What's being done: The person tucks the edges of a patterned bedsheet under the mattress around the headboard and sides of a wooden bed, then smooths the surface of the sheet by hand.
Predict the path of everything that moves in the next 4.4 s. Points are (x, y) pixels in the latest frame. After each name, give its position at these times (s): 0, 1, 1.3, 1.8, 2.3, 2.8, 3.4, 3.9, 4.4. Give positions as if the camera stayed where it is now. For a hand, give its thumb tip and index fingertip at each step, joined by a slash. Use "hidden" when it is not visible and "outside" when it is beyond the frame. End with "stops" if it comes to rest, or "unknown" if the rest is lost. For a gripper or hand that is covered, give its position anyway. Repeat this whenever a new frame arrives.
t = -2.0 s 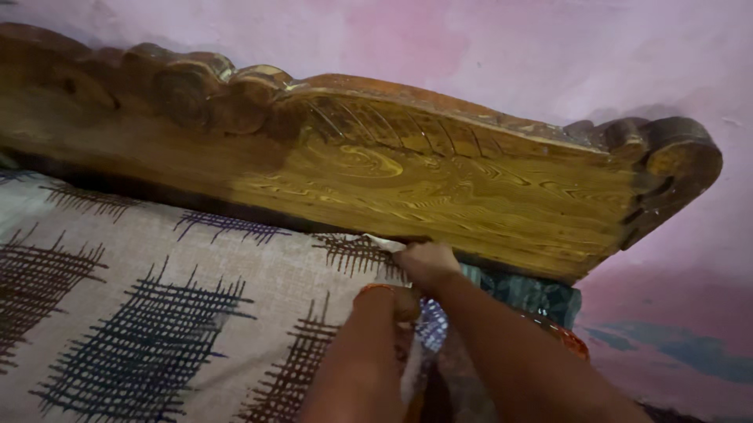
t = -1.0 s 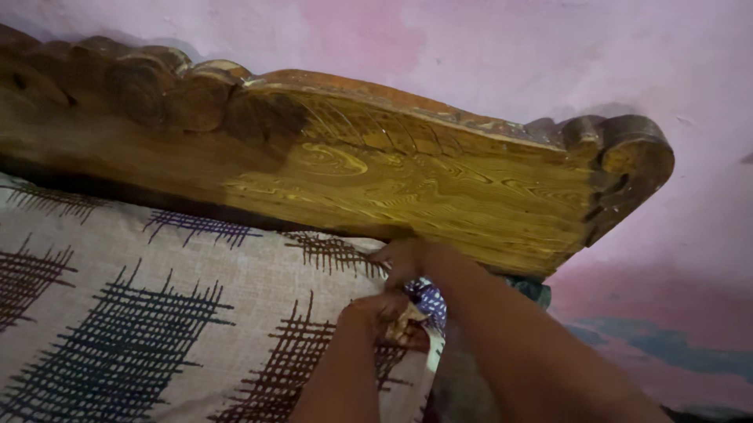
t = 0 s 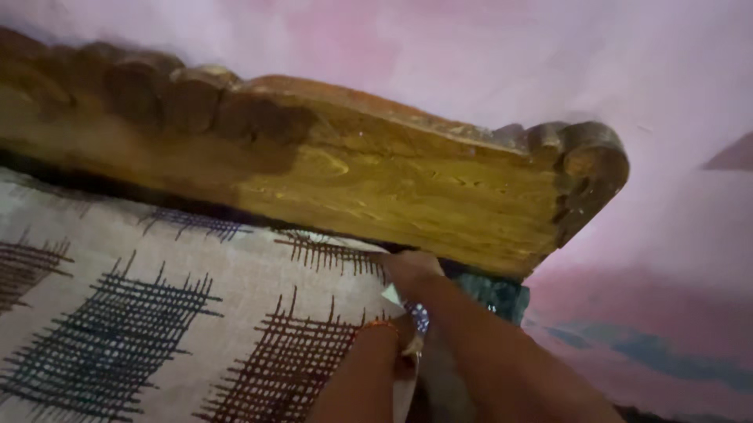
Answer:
patterned bedsheet: (182, 305) (185, 298) (183, 290) (186, 282) (174, 268) (187, 273) (196, 284) (189, 276) (197, 276)
left hand: (406, 309)/(400, 301) (343, 254)/(341, 243) (341, 251)/(342, 248) (342, 252)/(335, 249) (327, 248)/(323, 253) (341, 261)/(346, 259) (318, 246)/(317, 236) (333, 237)/(327, 236) (297, 250)/(296, 250)
right hand: (406, 290)/(373, 257) (377, 286)/(391, 275) (365, 279)/(370, 278) (346, 269)/(350, 251) (332, 255)/(345, 257) (369, 278)/(376, 274) (382, 266)/(390, 261) (364, 264)/(386, 234) (351, 304)/(364, 264)

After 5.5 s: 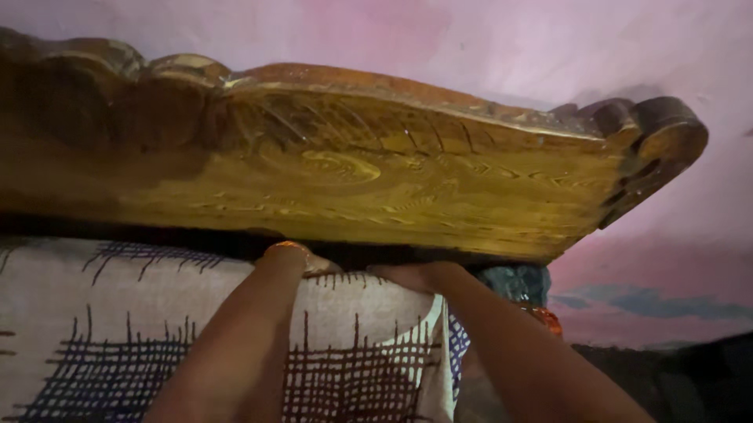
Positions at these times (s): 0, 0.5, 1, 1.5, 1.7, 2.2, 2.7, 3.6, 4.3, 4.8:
patterned bedsheet: (165, 327) (163, 371) (158, 377) (183, 350) (181, 342) (178, 348) outside (242, 352) (264, 376) (239, 409)
left hand: (329, 262)/(316, 264) (359, 268)/(355, 269) (363, 269)/(350, 266) (371, 269)/(353, 260) (376, 272)/(357, 259) (374, 278)/(364, 267) (385, 279)/(368, 272) (370, 272)/(354, 266) (447, 348)/(425, 310) outside/(442, 408)
right hand: (366, 271)/(377, 242) (373, 263)/(379, 248) (357, 266)/(362, 255) (370, 269)/(382, 268) (374, 268)/(389, 273) (377, 267)/(390, 243) (386, 273)/(394, 273) (378, 279)/(386, 268) (397, 290)/(396, 277) (405, 285)/(396, 279)

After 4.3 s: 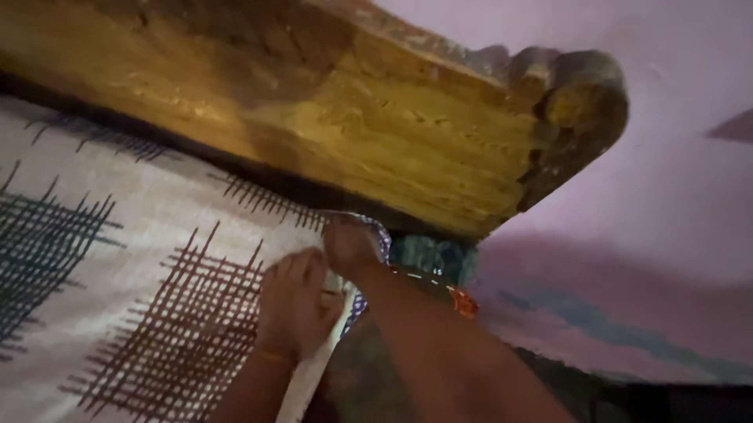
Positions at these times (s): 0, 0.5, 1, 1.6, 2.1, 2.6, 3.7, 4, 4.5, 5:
patterned bedsheet: (147, 270) (111, 290) (123, 280) (129, 272) (115, 277) (186, 292) (195, 285) (210, 283) (210, 288) (243, 277)
left hand: (336, 298)/(325, 256) (316, 368)/(320, 354) (292, 353)/(291, 353) (326, 351)/(320, 349) (389, 335)/(377, 324) (473, 331)/(451, 308) (400, 309)/(386, 296) (435, 312)/(415, 301) (425, 346)/(414, 336) (481, 328)/(474, 321)
right hand: (325, 237)/(331, 226) (331, 234)/(329, 227) (334, 234)/(330, 223) (331, 237)/(327, 224) (344, 246)/(336, 228) (404, 261)/(397, 249) (417, 258)/(423, 242) (424, 255)/(425, 253) (445, 262)/(431, 258) (451, 268)/(427, 244)

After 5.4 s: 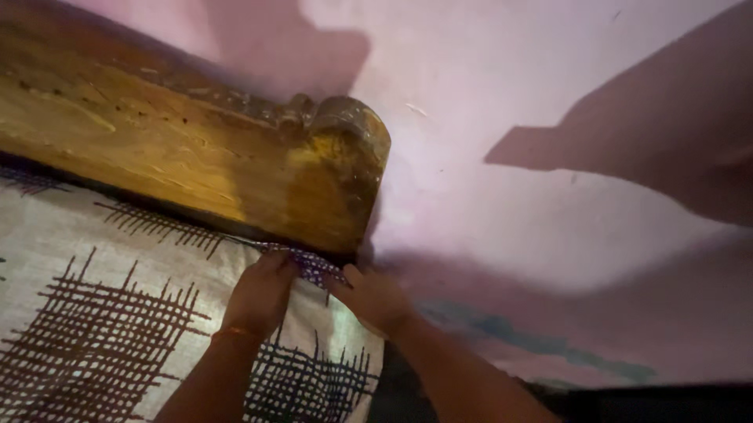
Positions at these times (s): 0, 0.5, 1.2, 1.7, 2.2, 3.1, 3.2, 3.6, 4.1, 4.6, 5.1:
patterned bedsheet: (153, 311) (144, 309) (124, 305) (107, 318) (94, 310) (77, 308) (77, 312) (75, 309) (64, 311) outside outside
left hand: (293, 277)/(298, 261) (283, 268)/(286, 264) (289, 276)/(282, 265) (284, 262)/(282, 257) (289, 268)/(285, 259) (328, 277)/(322, 260) (325, 280)/(318, 262) (325, 282)/(319, 263) (325, 282)/(313, 274) (189, 285)/(179, 251) outside
right hand: (351, 297)/(328, 280) (342, 298)/(330, 283) (303, 305)/(306, 287) (291, 282)/(306, 291) (302, 284)/(310, 276) (324, 277)/(332, 262) (325, 276)/(334, 261) (333, 278)/(343, 262) (341, 270)/(352, 253) (257, 260)/(270, 230) (58, 340)/(63, 286)

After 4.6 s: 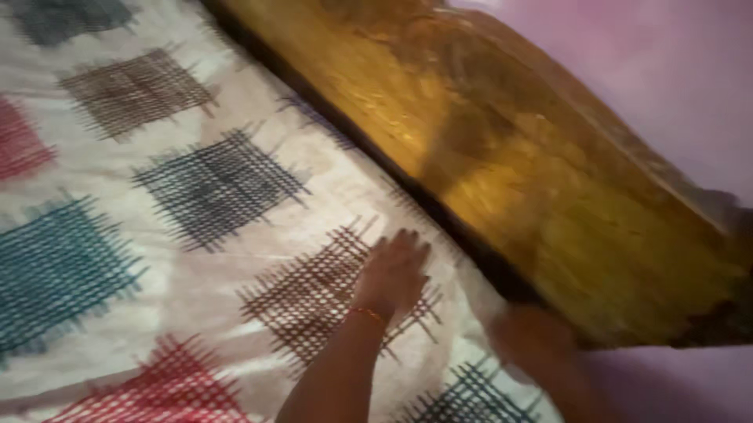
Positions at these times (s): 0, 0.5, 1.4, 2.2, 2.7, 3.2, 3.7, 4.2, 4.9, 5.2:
patterned bedsheet: (212, 235) (60, 228) (36, 269) outside outside outside outside outside outside outside
left hand: (425, 277)/(425, 242) (223, 325)/(195, 286) (201, 356)/(171, 316) (201, 347)/(167, 313) (182, 381)/(135, 357) (181, 376)/(138, 351) outside/(181, 398) outside outside outside
right hand: (495, 287)/(513, 263) (312, 267)/(329, 226) (326, 268)/(339, 231) (321, 258)/(337, 225) (307, 304)/(324, 271) (258, 329)/(271, 289) (246, 367)/(237, 330) outside/(253, 381) outside outside

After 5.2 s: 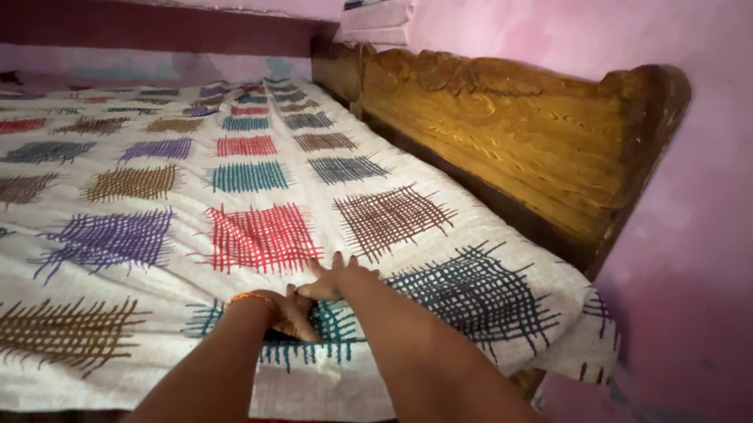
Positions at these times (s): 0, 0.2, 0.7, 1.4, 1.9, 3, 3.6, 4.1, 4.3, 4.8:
patterned bedsheet: (259, 235) (245, 241) (237, 238) (214, 257) (203, 261) (194, 279) (239, 267) stops
left hand: (306, 328)/(303, 317) (291, 348)/(291, 333) (267, 297)/(268, 294) (272, 369)/(274, 296) (188, 377)/(175, 356) outside/(203, 413) (306, 403)/(295, 384) (345, 413)/(321, 392) (361, 417)/(310, 409) (465, 343)/(464, 334)
right hand: (295, 293)/(312, 255) (294, 306)/(312, 265) (275, 284)/(281, 299) (285, 364)/(283, 329) (318, 339)/(297, 333) (321, 377)/(310, 374) (430, 377)/(418, 372) (450, 411)/(450, 394) (454, 350)/(462, 340) (522, 288)/(519, 283)

